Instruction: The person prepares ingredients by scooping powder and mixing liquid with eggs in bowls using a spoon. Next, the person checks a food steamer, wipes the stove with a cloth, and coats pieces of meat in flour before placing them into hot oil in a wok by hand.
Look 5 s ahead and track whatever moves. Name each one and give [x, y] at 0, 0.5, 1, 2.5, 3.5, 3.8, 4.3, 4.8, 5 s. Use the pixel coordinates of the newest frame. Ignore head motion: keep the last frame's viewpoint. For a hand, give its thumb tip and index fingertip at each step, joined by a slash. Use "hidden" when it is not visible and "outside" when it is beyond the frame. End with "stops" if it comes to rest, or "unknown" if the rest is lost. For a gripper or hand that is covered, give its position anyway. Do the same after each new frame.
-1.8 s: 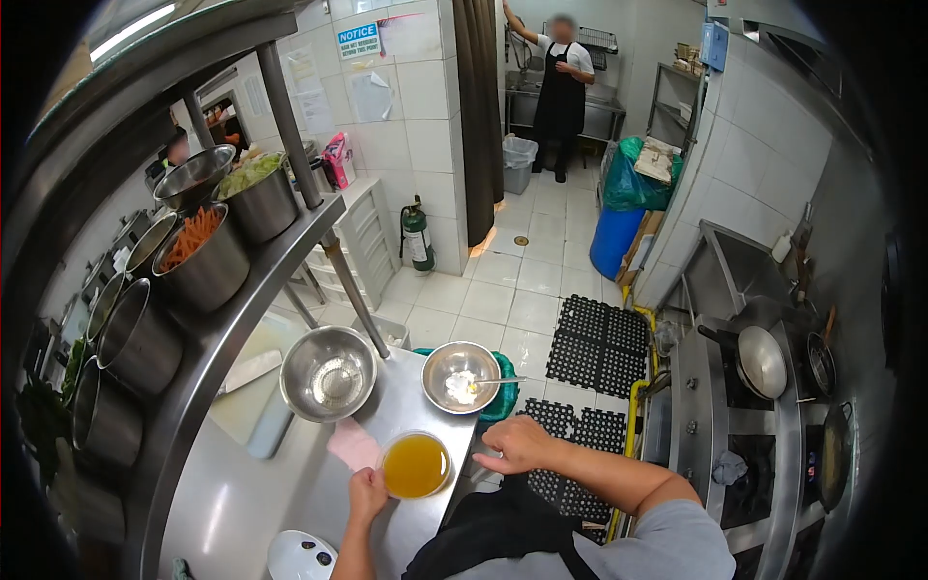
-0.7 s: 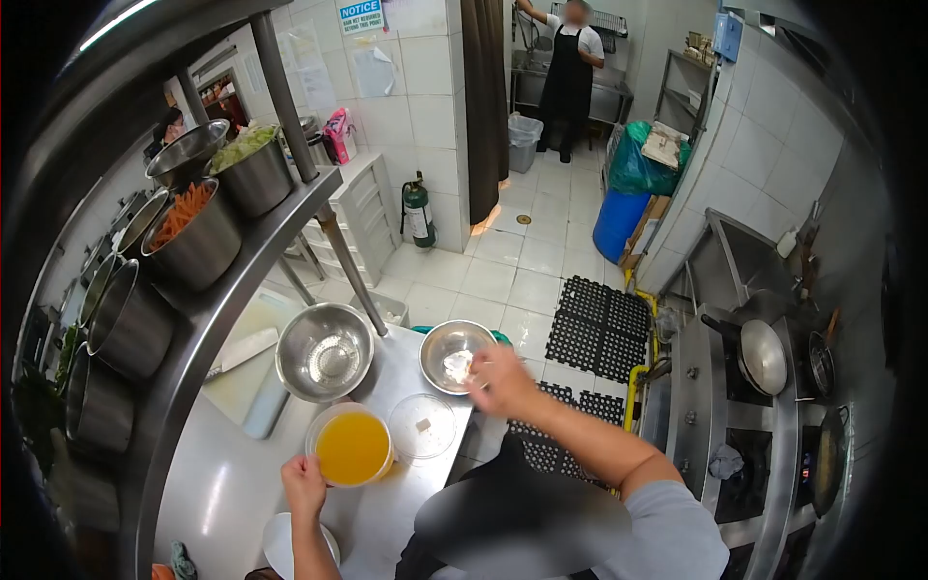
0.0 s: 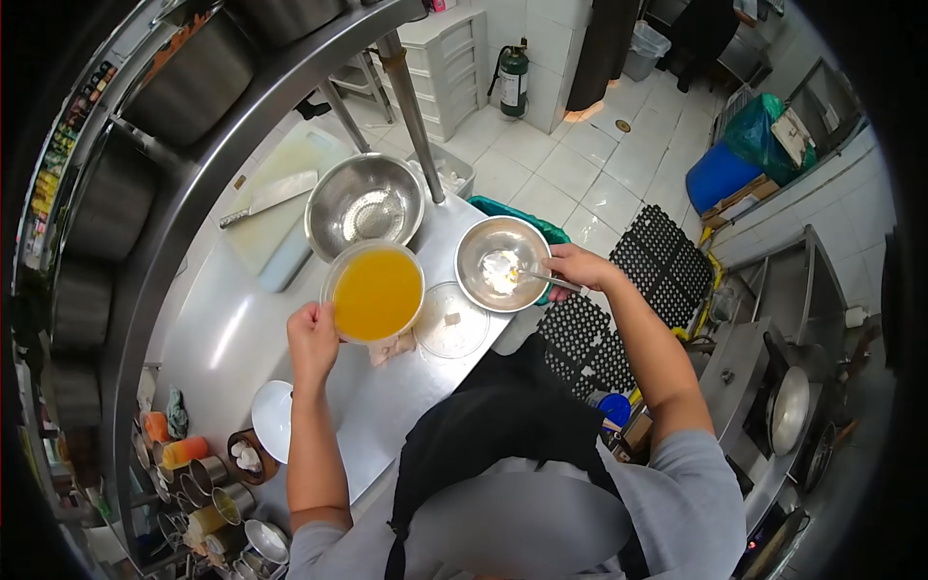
clear plastic tub of yellow liquid: [374, 293] [395, 266] [412, 255] [422, 250] [418, 248] stops
metal spoon: [548, 280] [520, 280] [529, 271] stops
left hand: [327, 296]/[326, 324] [345, 262]/[342, 286] [363, 244]/[358, 265] [374, 235]/[366, 254] [371, 230]/[364, 249] [370, 228]/[363, 246] stops
right hand: [542, 256]/[536, 265] [527, 283]/[543, 285] [546, 275]/[550, 279] stops

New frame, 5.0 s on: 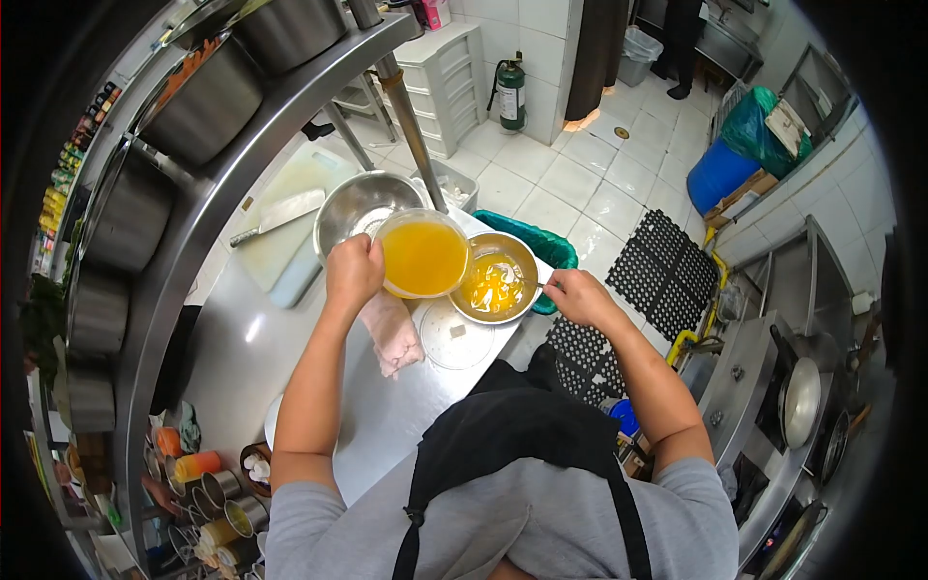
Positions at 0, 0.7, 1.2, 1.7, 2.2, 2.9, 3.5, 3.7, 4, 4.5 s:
clear plastic tub of yellow liquid: [423, 255] [421, 256] [428, 259] [428, 260] [435, 259] [441, 260] [441, 261] [442, 261] [443, 264] [449, 273]
left hand: [377, 236]/[369, 254] [373, 243]/[370, 260] [385, 255]/[381, 264] [381, 245]/[381, 254] [388, 241]/[388, 252] [395, 239]/[387, 254] [396, 241]/[389, 254] [397, 240]/[389, 254] [396, 249]/[389, 263] [403, 272]/[403, 298]
right hand: [547, 285]/[553, 289] [539, 288]/[549, 287] [539, 283]/[547, 289] [541, 271]/[544, 285] [547, 272]/[550, 287] [550, 274]/[555, 288] [554, 272]/[559, 288] [554, 271]/[560, 286] [555, 262]/[558, 278] [539, 241]/[543, 258]

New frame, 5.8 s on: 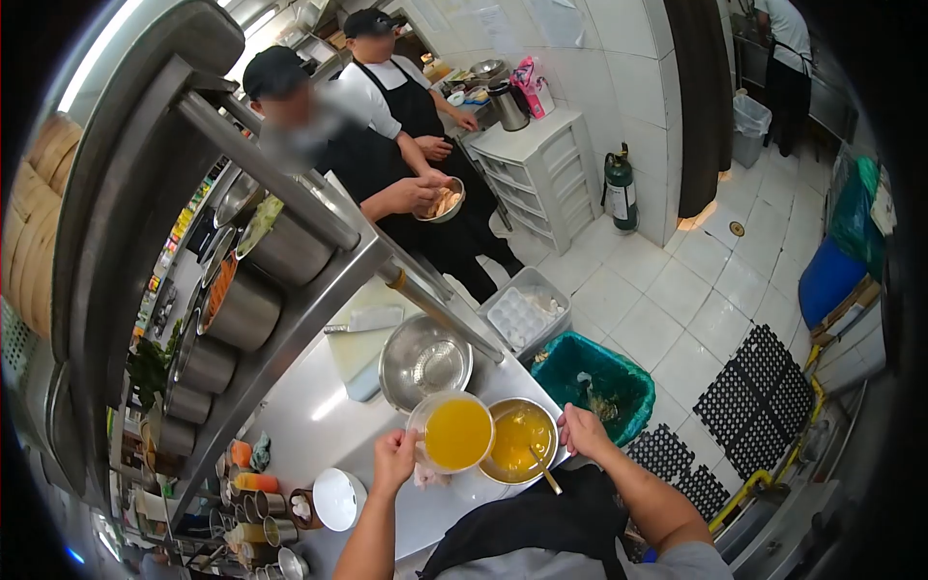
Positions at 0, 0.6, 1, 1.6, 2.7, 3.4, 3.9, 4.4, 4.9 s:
clear plastic tub of yellow liquid: [454, 432] [462, 425] [462, 425] [462, 426] [438, 439] [462, 504] [472, 497] stops
clear round plastic lid: [477, 483] [477, 483] [477, 483] [477, 483] [477, 483] [409, 519] [406, 511] [405, 504] [437, 449]
left hand: [413, 425]/[409, 449] [419, 414]/[412, 432] [419, 411]/[410, 428] [419, 411]/[409, 426] [387, 436]/[382, 455] [411, 496]/[406, 507] [411, 488]/[418, 490] [429, 502]/[418, 474] [439, 487]/[427, 463]
right hand: [568, 402]/[560, 423] [568, 402]/[561, 423] [567, 402]/[562, 423] [567, 402]/[561, 422] [507, 488]/[519, 495] [459, 546]/[454, 541] [442, 542]/[436, 532] [430, 519]/[435, 479] [461, 472]/[465, 444]

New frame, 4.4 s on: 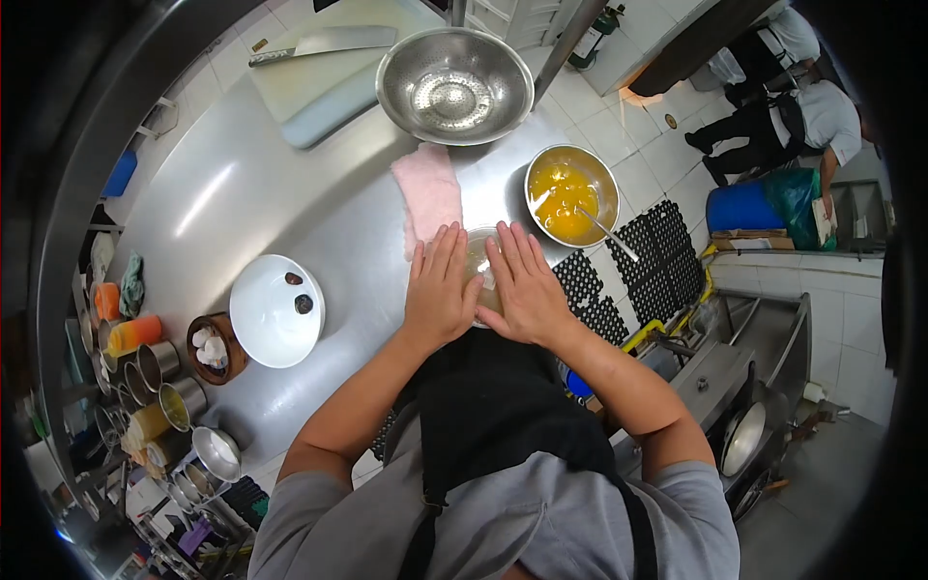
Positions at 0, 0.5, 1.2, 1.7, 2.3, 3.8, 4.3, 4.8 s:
clear round plastic lid: [484, 271] [574, 171] [574, 171] [574, 171] hidden hidden hidden hidden
small steel mixing bowl: [571, 196] [571, 196] [594, 172] [621, 151] [543, 171] stops
metal spoon: [606, 232] [606, 232] [606, 232] [606, 232] [606, 232] [583, 165] [588, 164] [582, 186]
left hand: [477, 274]/[462, 230] [491, 250]/[473, 212] [512, 198]/[476, 175] [531, 191]/[490, 173] [452, 227]/[428, 207] [513, 201]/[495, 179] [515, 203]/[494, 178] [512, 205]/[497, 188]
right hand: [479, 303]/[495, 235] [565, 217]/[575, 178] [633, 168]/[623, 165] [659, 141]/[647, 140] [591, 145]/[577, 146] [626, 151]/[617, 156] [624, 150]/[617, 157] [622, 177]/[613, 175]

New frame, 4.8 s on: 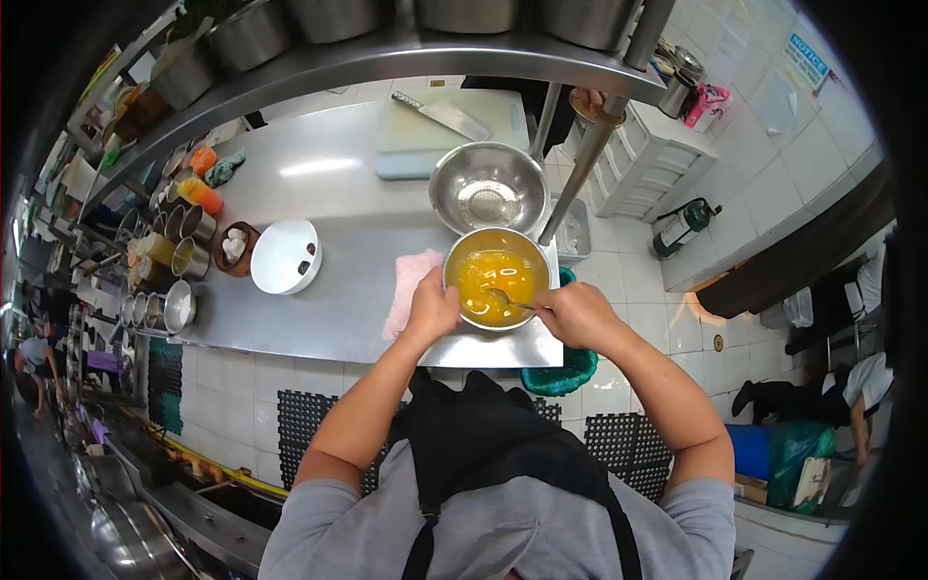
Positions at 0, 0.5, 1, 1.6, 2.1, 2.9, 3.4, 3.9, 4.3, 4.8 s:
metal spoon: [515, 303] [513, 292] [524, 297] [538, 296] [538, 296] hidden hidden hidden hidden hidden
bamboo basket of white dumplings: [236, 248] [236, 248] [236, 248] [236, 248] [231, 251] [118, 320] [76, 453] [94, 527] [105, 535] [100, 534]
domed steel steamer lid: [123, 542] [123, 542] [123, 542] [123, 542] [123, 542] [104, 536] [116, 548] [110, 571] [109, 568] [114, 550]
left hand: [452, 285]/[455, 271] [449, 282]/[450, 266] [457, 275]/[450, 264] [350, 369]/[349, 364] [210, 443]/[212, 438] unknown
right hand: [543, 307]/[541, 304] [548, 315]/[538, 300] [542, 302]/[546, 288] [378, 400]/[366, 383] [230, 284]/[230, 252] [117, 317]/[114, 318] [74, 439]/[71, 437] [95, 517]/[93, 516] [103, 532]/[101, 531] [118, 495]/[120, 498]

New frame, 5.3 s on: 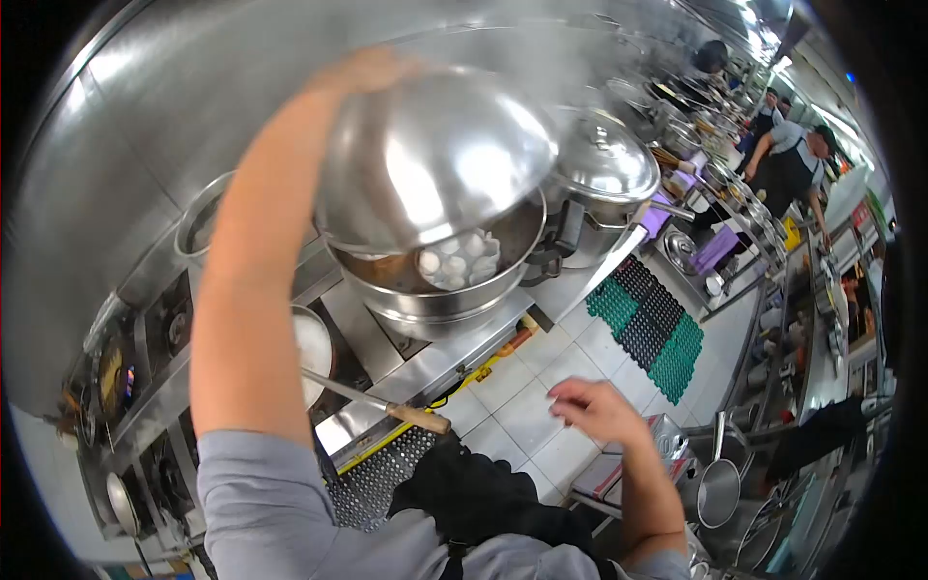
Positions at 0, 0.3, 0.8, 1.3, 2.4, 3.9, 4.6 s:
domed steel steamer lid: [432, 159] [404, 79] [405, 102] [462, 164] [475, 179] [426, 216] [424, 216]
left hand: [417, 60]/[405, 60] outside/[320, 13] [331, 6]/[289, 34] [435, 86]/[400, 85] [479, 83]/[441, 70] [450, 510]/[454, 515] [301, 490]/[309, 474]
right hand: [554, 403]/[553, 393] [570, 218]/[572, 200] [513, 176]/[517, 144] [609, 207]/[605, 190] [617, 272]/[604, 249] [394, 121]/[412, 107] [367, 110]/[343, 100]

